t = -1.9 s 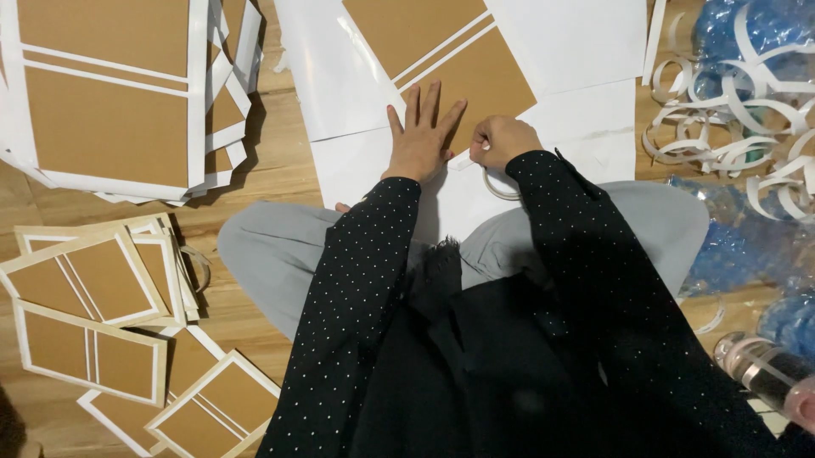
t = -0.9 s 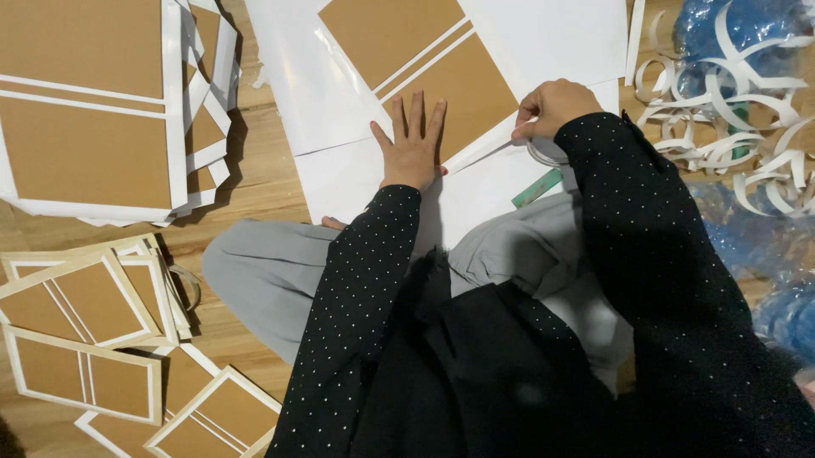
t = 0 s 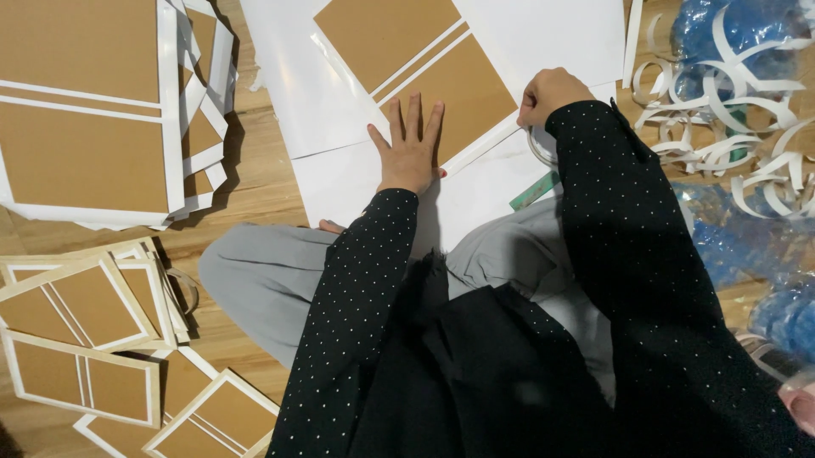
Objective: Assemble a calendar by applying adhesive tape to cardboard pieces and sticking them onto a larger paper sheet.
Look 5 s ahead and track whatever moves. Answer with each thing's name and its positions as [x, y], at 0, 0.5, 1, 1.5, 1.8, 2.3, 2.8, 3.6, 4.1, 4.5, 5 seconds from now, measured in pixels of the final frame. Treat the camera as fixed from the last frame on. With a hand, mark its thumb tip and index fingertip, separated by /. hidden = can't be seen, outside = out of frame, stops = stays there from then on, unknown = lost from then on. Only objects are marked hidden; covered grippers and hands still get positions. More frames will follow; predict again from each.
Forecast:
brown cardboard calendar base on white backing paper: [420, 62] [421, 62] [421, 63] [419, 62] [419, 61] [423, 61] [429, 63] [429, 74] [439, 152] [444, 159] [453, 162]
roll of white double-sided tape: [548, 145] [547, 140] [547, 139] [545, 137] hidden hidden hidden [629, 151] stops
left hand: [443, 172]/[437, 103] [441, 173]/[437, 104] [443, 173]/[436, 105] [442, 172]/[435, 103] [441, 171]/[435, 103] [490, 155]/[511, 124] [491, 161]/[514, 129] [440, 167]/[423, 113] [424, 175]/[402, 126] [414, 182]/[389, 118] [376, 155]/[351, 132]
right hand: [531, 121]/[534, 123] [526, 120]/[535, 119] [530, 112]/[534, 116] [521, 119]/[531, 119] [525, 110]/[531, 117] [524, 119]/[525, 121] [584, 87]/[592, 80] [474, 201]/[498, 153] [447, 143]/[460, 98] [421, 135]/[438, 90] [480, 121]/[505, 81]

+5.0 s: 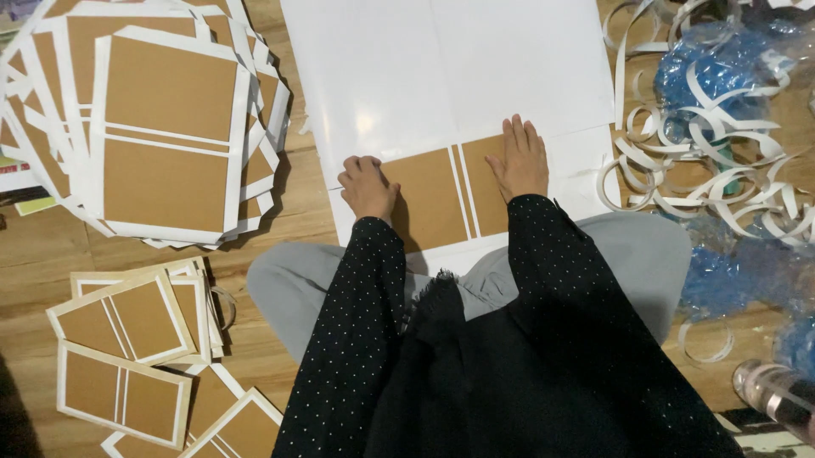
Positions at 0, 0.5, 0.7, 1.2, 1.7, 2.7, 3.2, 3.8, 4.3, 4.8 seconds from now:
left hand: [396, 186]/[375, 167] [409, 164]/[398, 156] [414, 166]/[409, 152] [416, 168]/[401, 151] [414, 166]/[408, 149] [395, 181]/[395, 161] [399, 185]/[405, 163] [428, 174]/[433, 148] [430, 175]/[447, 151] [437, 180]/[454, 147]
right hand: [487, 156]/[507, 124] [481, 149]/[485, 132] [406, 153]/[411, 154] [415, 154]/[412, 155] [422, 144]/[420, 142] [806, 121]/outside [483, 171]/[479, 139] [484, 162]/[473, 140] [483, 162]/[476, 146] [479, 160]/[468, 146]

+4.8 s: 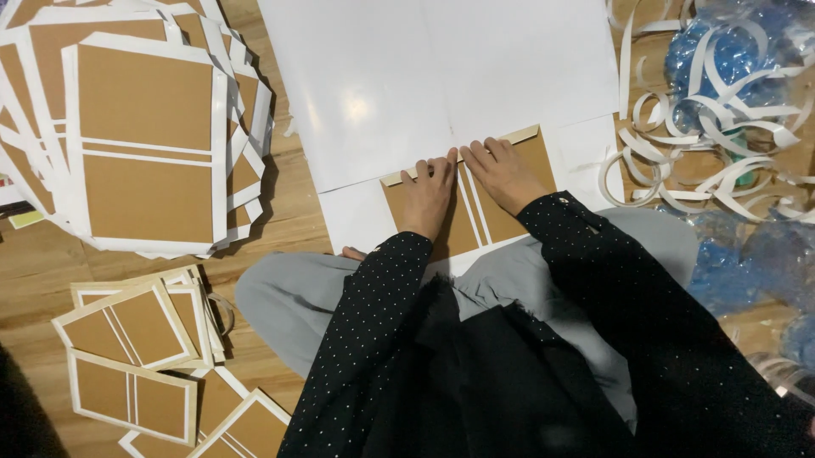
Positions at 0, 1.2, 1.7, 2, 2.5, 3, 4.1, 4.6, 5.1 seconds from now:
brown cardboard calendar base on white backing paper: [472, 200] [463, 188] [467, 189] [469, 187] [467, 186] [467, 184] [475, 190] [420, 96] [420, 103]
left hand: [433, 187]/[450, 152] [398, 183]/[393, 158] [430, 181]/[438, 143] [437, 179]/[448, 145] [441, 174]/[448, 144] [447, 170]/[447, 143] [436, 191]/[382, 166] [456, 169]/[427, 121] [433, 181]/[435, 146]
right hand: [477, 166]/[464, 152] [522, 146]/[515, 116] [473, 162]/[456, 139] [466, 166]/[457, 147] [467, 162]/[458, 147] [464, 158]/[458, 147] [517, 121]/[524, 120] [497, 162]/[486, 158] [530, 231]/[530, 225]

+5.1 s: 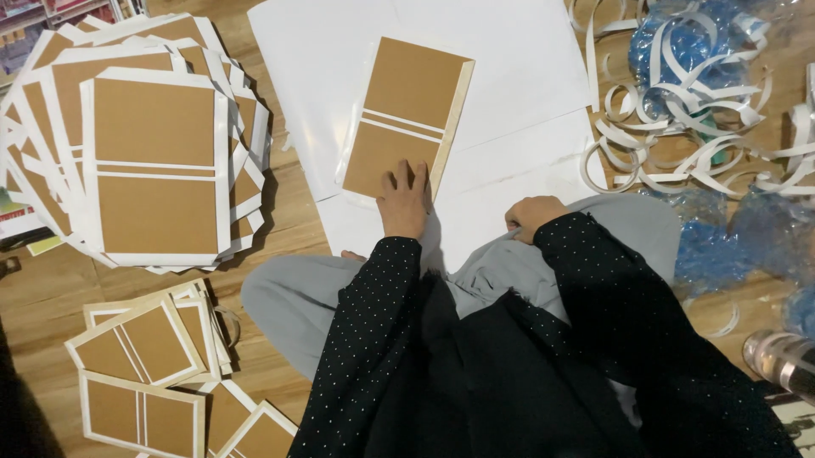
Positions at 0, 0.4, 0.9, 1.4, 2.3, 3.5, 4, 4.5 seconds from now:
brown cardboard calendar base on white backing paper: [404, 126] [407, 131] [410, 137] [406, 137] [410, 129] [407, 140] [407, 146] [422, 186]
small green rectangular tool: hidden hidden hidden [494, 230] [460, 129] [502, 191] [524, 196] hidden
left hand: [421, 196]/[421, 164] [430, 191]/[426, 158] [425, 205]/[427, 170] [430, 201]/[426, 169] [441, 196]/[433, 163] [417, 195]/[405, 164] [374, 198]/[360, 193] [364, 193]/[358, 179]
right hand: [517, 238]/[517, 232] [542, 221]/[538, 223] [518, 237]/[512, 231] [504, 203]/[500, 200] [460, 131]/[469, 127] [499, 199]/[503, 174] [449, 203]/[461, 196] [481, 196]/[498, 168]

